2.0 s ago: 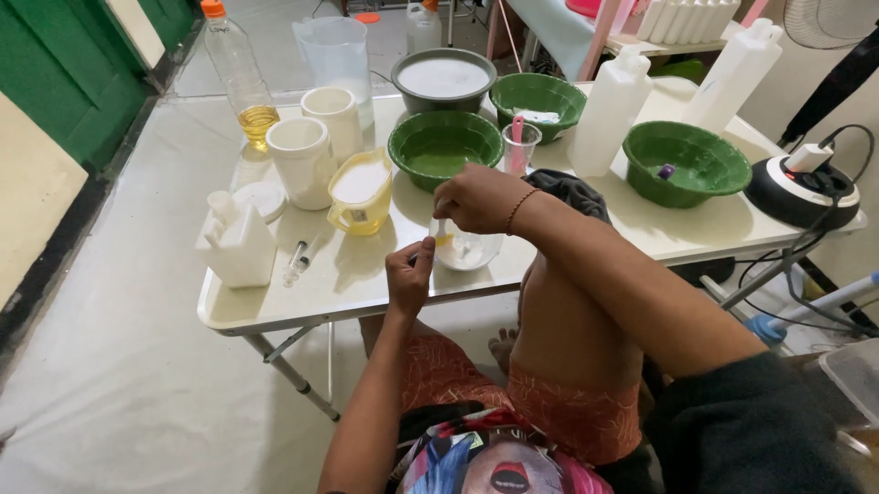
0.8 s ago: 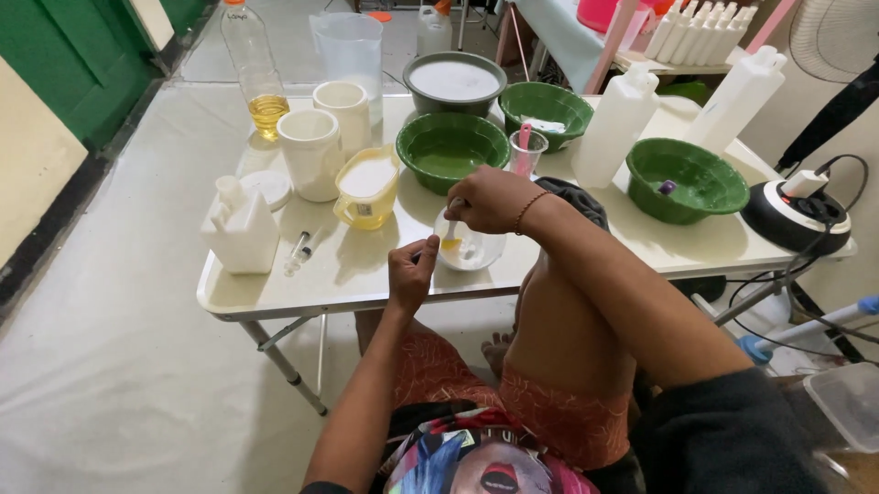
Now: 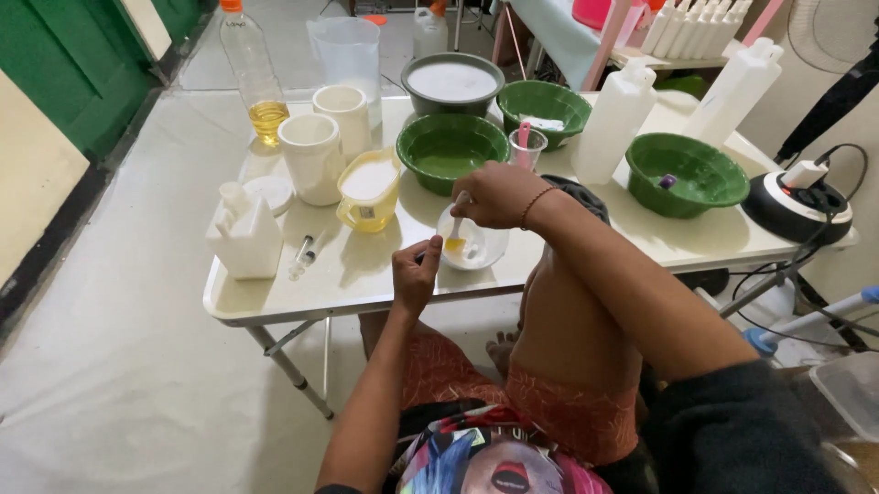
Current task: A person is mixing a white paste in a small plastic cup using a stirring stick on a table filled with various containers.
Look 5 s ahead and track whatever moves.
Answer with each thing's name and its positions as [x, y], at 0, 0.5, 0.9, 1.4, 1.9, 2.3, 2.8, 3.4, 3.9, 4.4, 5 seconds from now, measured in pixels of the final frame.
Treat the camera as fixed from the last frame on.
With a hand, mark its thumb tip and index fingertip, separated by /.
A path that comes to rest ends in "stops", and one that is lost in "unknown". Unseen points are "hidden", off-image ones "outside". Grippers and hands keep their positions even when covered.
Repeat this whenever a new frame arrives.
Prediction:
right hand: [456, 210]/[454, 206] [465, 210]/[452, 214] [447, 213]/[454, 222] [436, 226]/[452, 230] [457, 218]/[462, 225] [437, 211]/[444, 220] [440, 220]/[448, 236] [454, 214]/[460, 229] [445, 212]/[452, 222] [456, 202]/[462, 213] [450, 203]/[460, 210]

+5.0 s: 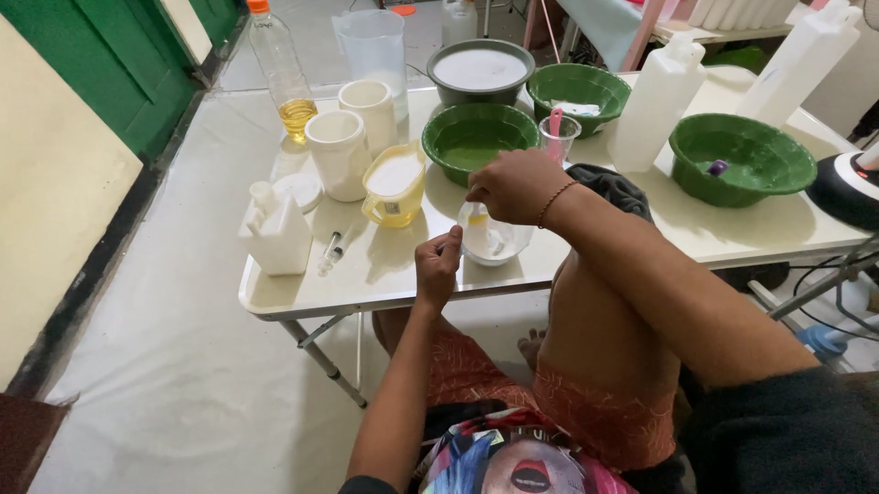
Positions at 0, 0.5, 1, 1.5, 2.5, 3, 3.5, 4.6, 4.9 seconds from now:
yellow-tipped stirring spatula: [477, 211] [490, 235] [487, 216] [475, 226] [472, 214] [488, 221] [483, 207] [503, 232] [503, 233]
left hand: [457, 227]/[459, 267] [458, 228]/[460, 266] [458, 228]/[462, 265] [457, 228]/[461, 266] [457, 228]/[459, 266] [456, 228]/[457, 265] [453, 225]/[458, 261] [477, 240]/[461, 267] [477, 239]/[460, 265]
right hand: [475, 196]/[485, 202] [482, 211]/[490, 216] [491, 194]/[494, 207] [473, 203]/[483, 210] [474, 197]/[473, 203] [495, 209]/[496, 225] [492, 201]/[489, 200] [504, 213]/[513, 221] [498, 226]/[509, 209]

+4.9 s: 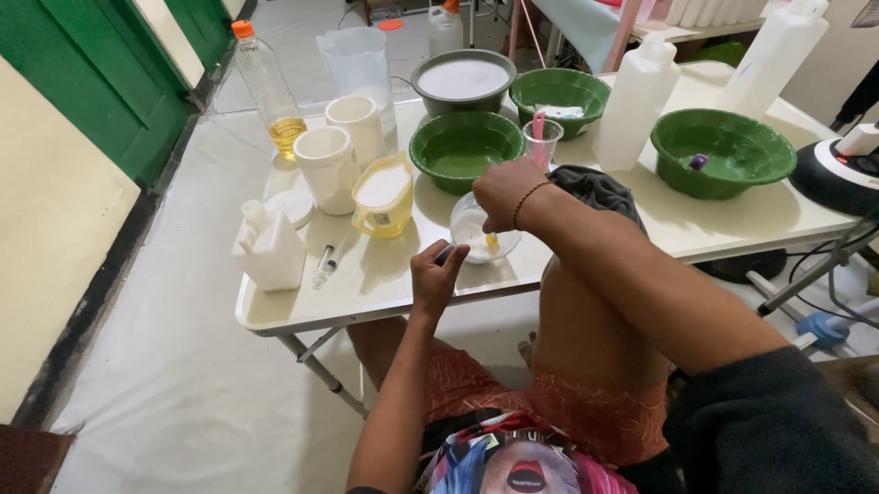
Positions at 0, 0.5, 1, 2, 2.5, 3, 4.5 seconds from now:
small clear plastic measuring cup: [483, 229] [483, 226] [484, 225] [483, 225] [482, 223] [478, 219] [466, 215]
yellow-tipped stirring spatula: [492, 236] [510, 229] [510, 229] [510, 229] [503, 228] [499, 224] [475, 221]
right hand: [486, 229]/[496, 212] [483, 204]/[504, 194] [488, 195]/[496, 188] [500, 206]/[524, 194] [496, 206]/[519, 203] [504, 218]/[518, 211] [473, 206]/[486, 213]

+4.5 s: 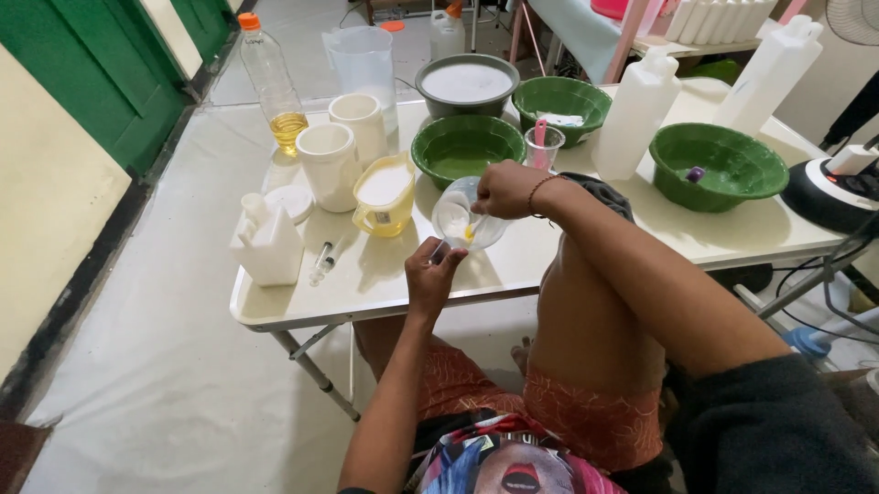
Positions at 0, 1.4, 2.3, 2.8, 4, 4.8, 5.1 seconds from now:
small clear plastic measuring cup: [467, 217] [459, 213] [448, 209] stops
yellow-tipped stirring spatula: [477, 224] [469, 217] [451, 225] [449, 217] [444, 200] [442, 205] [440, 206]
right hand: [475, 209]/[487, 216] [478, 214]/[474, 211] [467, 226]/[478, 221] [451, 215]/[456, 223] [451, 198]/[459, 201] [463, 210]/[452, 208] [462, 205]/[449, 205]

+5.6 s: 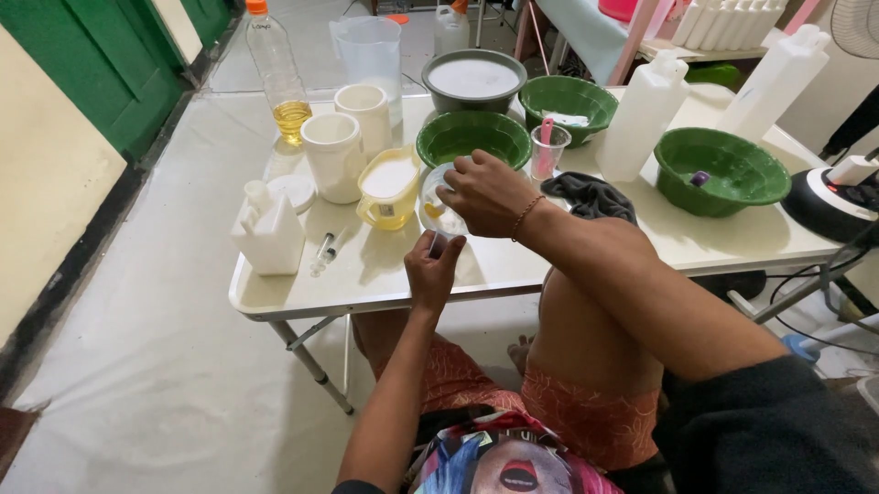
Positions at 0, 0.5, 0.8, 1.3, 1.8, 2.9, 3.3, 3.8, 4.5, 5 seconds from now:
small clear plastic measuring cup: [448, 204] [444, 200] [443, 202] [464, 216] [474, 214] [489, 244] [491, 240] stops
yellow-tipped stirring spatula: [439, 207] [429, 199] [434, 188] [468, 214] [468, 200] [474, 235] [470, 230] [475, 203] [491, 236] [471, 212]
left hand: [463, 236]/[448, 255] [459, 234]/[446, 258] [456, 233]/[446, 259] [473, 240]/[457, 265] [439, 225]/[451, 257] [468, 236]/[454, 265] stops
right hand: [464, 199]/[454, 200] [453, 199]/[448, 203] [459, 195]/[459, 198] [487, 212]/[488, 209] [478, 179]/[472, 190] [469, 222]/[469, 229] [466, 209]/[461, 216] [484, 202]/[487, 207] [481, 216]/[483, 222] [470, 197]/[473, 208]

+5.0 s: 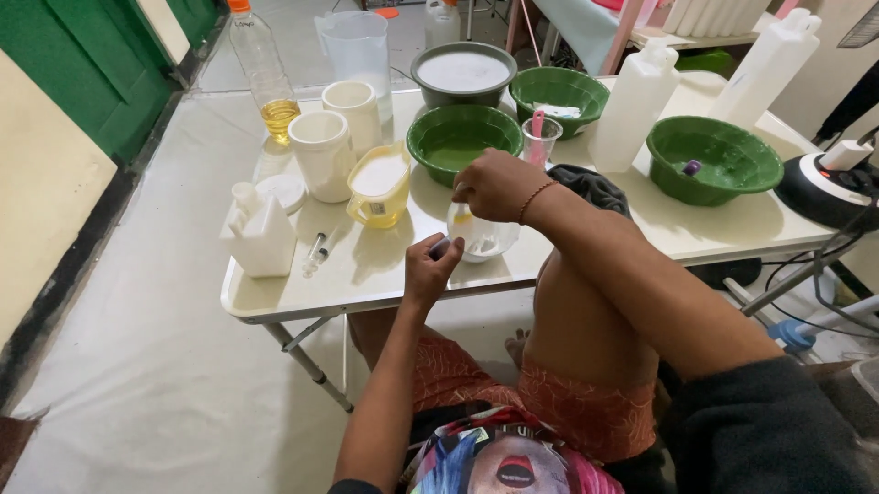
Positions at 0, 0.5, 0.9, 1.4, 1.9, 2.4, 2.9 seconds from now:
yellow-tipped stirring spatula: [461, 209] [465, 228] [465, 203] [461, 211] [460, 227] [483, 231] [467, 216]
right hand: [460, 194]/[463, 204] [460, 209]/[466, 217] [472, 197]/[478, 203] [458, 193]/[463, 205] [454, 205]/[467, 215] [471, 211]/[474, 218] [472, 195]/[474, 205]

